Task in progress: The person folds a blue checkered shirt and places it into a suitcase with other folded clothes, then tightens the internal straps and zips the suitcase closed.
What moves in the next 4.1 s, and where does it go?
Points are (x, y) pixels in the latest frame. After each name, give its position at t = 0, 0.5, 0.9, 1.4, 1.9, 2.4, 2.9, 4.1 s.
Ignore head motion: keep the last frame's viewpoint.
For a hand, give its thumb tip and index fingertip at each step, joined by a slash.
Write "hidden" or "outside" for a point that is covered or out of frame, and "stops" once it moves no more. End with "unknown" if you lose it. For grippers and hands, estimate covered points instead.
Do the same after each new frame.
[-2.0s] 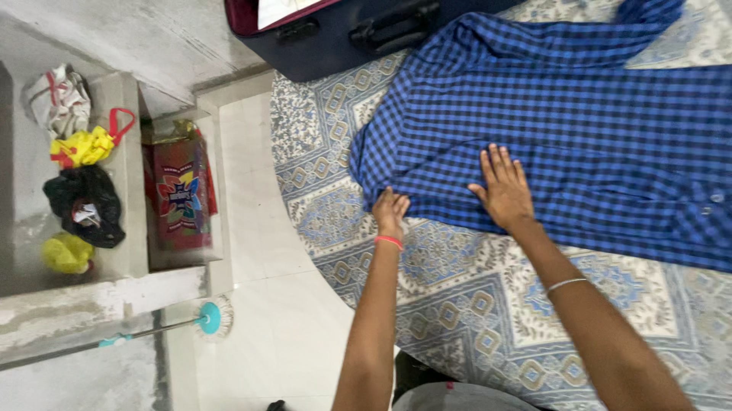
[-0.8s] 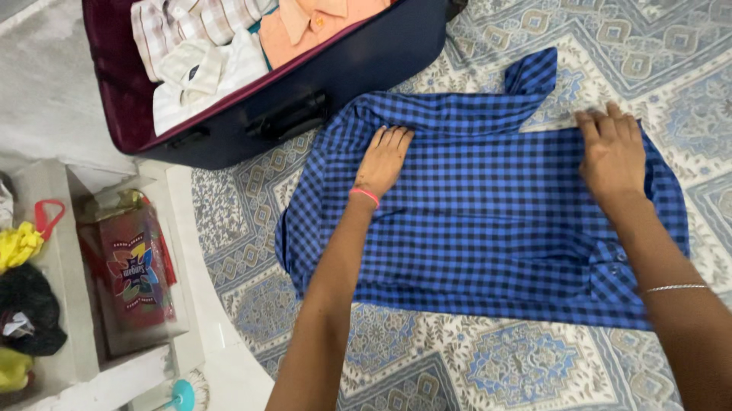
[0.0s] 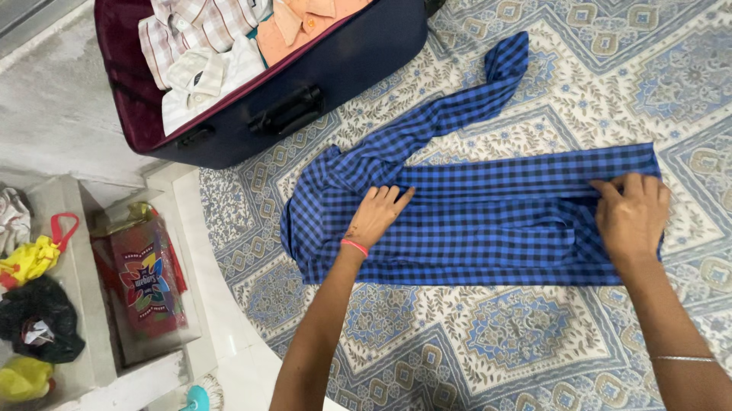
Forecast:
blue checkered shirt: (469, 217) (472, 219) (467, 220) (468, 214) (440, 223) (436, 230) (412, 235) (401, 221)
left hand: (388, 204)/(411, 185) (467, 197)/(466, 169) (465, 201)/(461, 173) (431, 197)/(435, 182) (312, 210)/(344, 200) (343, 230)/(346, 222) (327, 170)/(319, 170) (347, 194)/(334, 166)
right hand: (605, 197)/(598, 188) (467, 195)/(478, 162) (572, 171)/(619, 141) (515, 126)/(534, 81) (405, 235)/(389, 227) (370, 217)/(368, 204) (320, 218)/(332, 189) (335, 204)/(346, 171)

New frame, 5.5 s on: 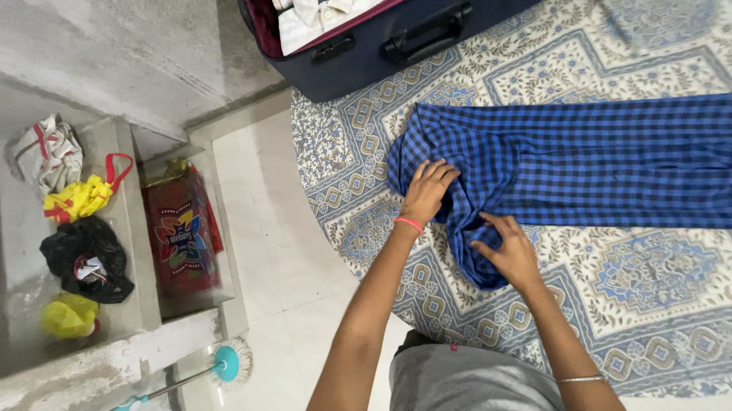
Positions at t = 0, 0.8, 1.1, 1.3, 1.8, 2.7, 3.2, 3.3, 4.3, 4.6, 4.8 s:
blue checkered shirt: (560, 166) (599, 167) (595, 171) (592, 175) (576, 181) (596, 166) (617, 170) (622, 168) (633, 182) stops
left hand: (435, 188)/(457, 172) (445, 184)/(446, 175) (454, 164)/(454, 159) (453, 168)/(453, 163) (460, 165)/(457, 159) (541, 185)/(535, 156) (558, 178)/(540, 149) (562, 176)/(542, 148) (594, 167)/(594, 136) (604, 174)/(602, 143) (607, 175)/(604, 144)
right hand: (474, 245)/(483, 216) outside (722, 181)/outside (565, 185)/(562, 165) (549, 166)/(552, 158) (708, 190)/outside (697, 172)/(720, 165) (724, 160)/outside (635, 158)/(659, 124) (682, 161)/(718, 122) (688, 160)/(727, 125)

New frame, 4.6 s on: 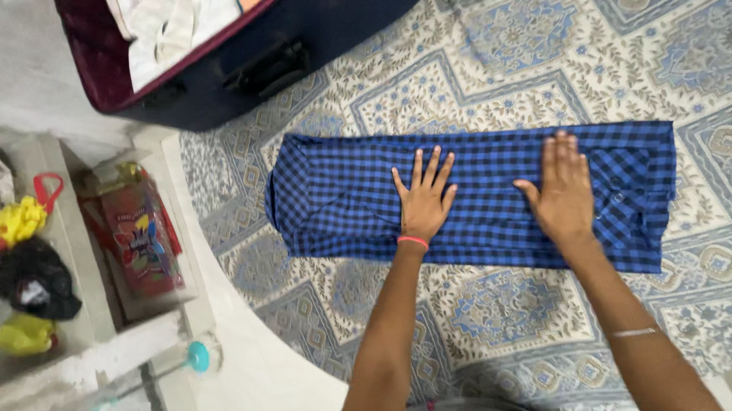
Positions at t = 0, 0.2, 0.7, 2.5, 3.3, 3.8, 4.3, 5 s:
blue checkered shirt: (471, 196) (475, 200) (453, 201) (407, 186) (389, 186) (374, 190) (379, 189) (426, 196)
left hand: (456, 188)/(452, 157) (459, 188)/(456, 158) (529, 184)/(524, 146) (344, 161)/(323, 135) (305, 141)/(294, 117) (334, 180)/(325, 152) (349, 194)/(342, 167) (337, 190)/(324, 169)
right hand: (512, 179)/(550, 137) (518, 178)/(560, 140) (545, 175)/(563, 135) unknown

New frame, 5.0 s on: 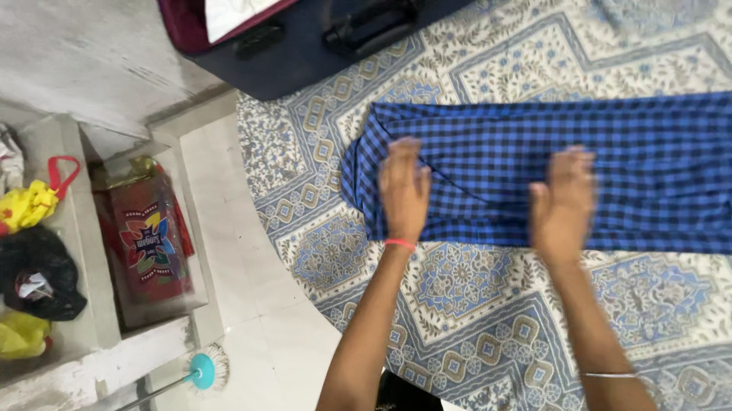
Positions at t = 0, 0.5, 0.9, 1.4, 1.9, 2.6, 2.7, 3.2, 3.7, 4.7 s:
blue checkered shirt: (549, 174) (501, 163) (484, 156) (478, 161) (571, 160) (647, 175) (651, 172) (654, 176) (672, 177) (650, 175)
left hand: (424, 169)/(412, 145) (373, 171)/(357, 153) (363, 160)/(361, 131) (349, 149)/(341, 115) (548, 145)/(513, 74) outside outside (595, 194)/(574, 160) (559, 213)/(535, 180) (524, 217)/(502, 209)
right hand: (533, 181)/(563, 147) (394, 137)/(404, 109) (388, 126)/(400, 102) (375, 125)/(378, 111) (532, 133)/(527, 112) (696, 163)/(683, 145) (697, 163)/(683, 146) outside (664, 237)/(684, 200) (506, 118)/(516, 103)

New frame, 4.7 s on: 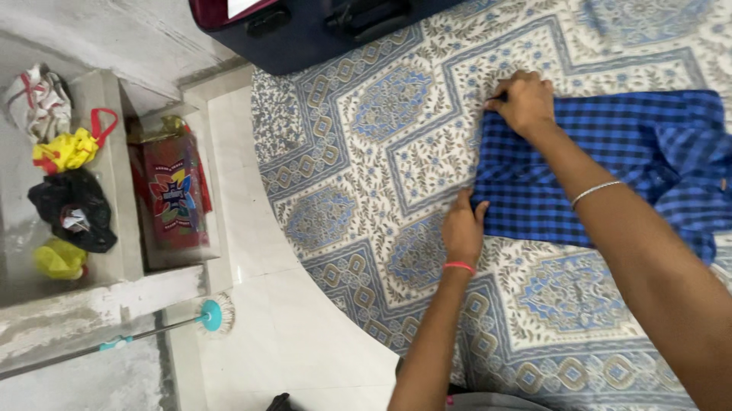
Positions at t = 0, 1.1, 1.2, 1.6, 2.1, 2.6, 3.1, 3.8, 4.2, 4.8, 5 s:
blue checkered shirt: (606, 171) (616, 170) (625, 170) (606, 169) (587, 186) (598, 174) (644, 113) (560, 160) (554, 166) (549, 167) (547, 175)
left hand: (485, 199)/(469, 191) (505, 159)/(479, 144) (505, 182)/(477, 168) (489, 196)/(478, 193) (497, 163)/(493, 152) (570, 107)/(553, 95) (574, 32)/(570, 42) (483, 207)/(477, 206) (487, 186)/(480, 197) (490, 172)/(486, 169) (480, 159)/(477, 167)
right hand: (486, 109)/(498, 96) (621, 151)/(633, 130) (594, 180)/(589, 173) (553, 227)/(529, 224) (564, 238)/(567, 243) (585, 230)/(577, 232) (730, 152)/(727, 151) (640, 198)/(637, 194) (628, 171)/(647, 180) (629, 153)/(628, 149) (622, 152)/(638, 149)

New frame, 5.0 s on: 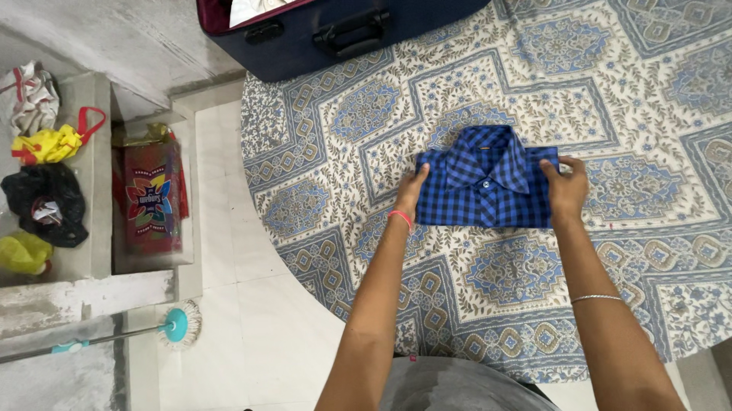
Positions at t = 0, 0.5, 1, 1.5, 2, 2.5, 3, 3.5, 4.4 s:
blue checkered shirt: (486, 183) (491, 172) (459, 158) (370, 85) outside outside outside outside outside
left hand: (431, 165)/(429, 173) (433, 176)/(417, 174) (402, 154)/(406, 153) (308, 84)/(317, 80) (275, 5)/(288, 4) outside outside outside outside
right hand: (544, 166)/(557, 164) (537, 177)/(561, 173) (511, 163)/(509, 159) (428, 87)/(431, 84) outside outside outside outside outside

